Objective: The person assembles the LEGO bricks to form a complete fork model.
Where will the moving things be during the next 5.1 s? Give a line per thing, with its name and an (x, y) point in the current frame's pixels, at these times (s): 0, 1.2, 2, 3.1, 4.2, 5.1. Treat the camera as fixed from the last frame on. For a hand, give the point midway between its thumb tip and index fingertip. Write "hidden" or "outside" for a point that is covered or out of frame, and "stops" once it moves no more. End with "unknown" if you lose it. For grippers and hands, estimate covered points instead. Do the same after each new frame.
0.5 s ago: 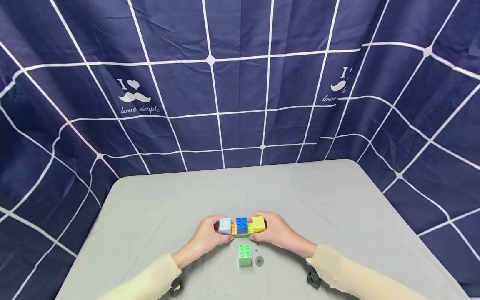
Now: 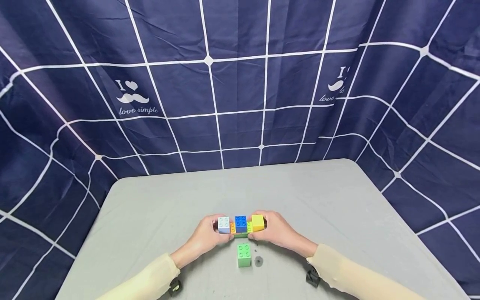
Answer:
multicolored LEGO fork head: (241, 227) (241, 221) (242, 227) (243, 239) (244, 245) (244, 244)
left hand: (239, 233) (239, 228) (241, 234) (243, 246) (247, 256) (248, 256)
right hand: (255, 232) (256, 225) (256, 232) (259, 245) (260, 251) (260, 250)

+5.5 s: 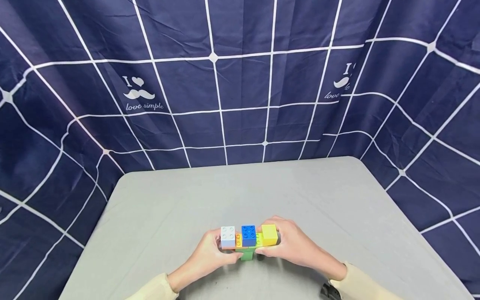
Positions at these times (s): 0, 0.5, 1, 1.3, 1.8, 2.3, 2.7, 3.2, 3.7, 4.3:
multicolored LEGO fork head: (249, 238) (247, 240) (246, 240) (247, 240) (246, 239) (247, 240) (245, 237) (244, 229) (244, 224) (243, 220)
left hand: (250, 249) (249, 250) (249, 250) (249, 250) (244, 248) (232, 241) (230, 240) (230, 228) (232, 223) (234, 221)
right hand: (264, 245) (262, 246) (262, 247) (262, 246) (263, 246) (271, 240) (273, 235) (273, 228) (269, 220) (267, 218)

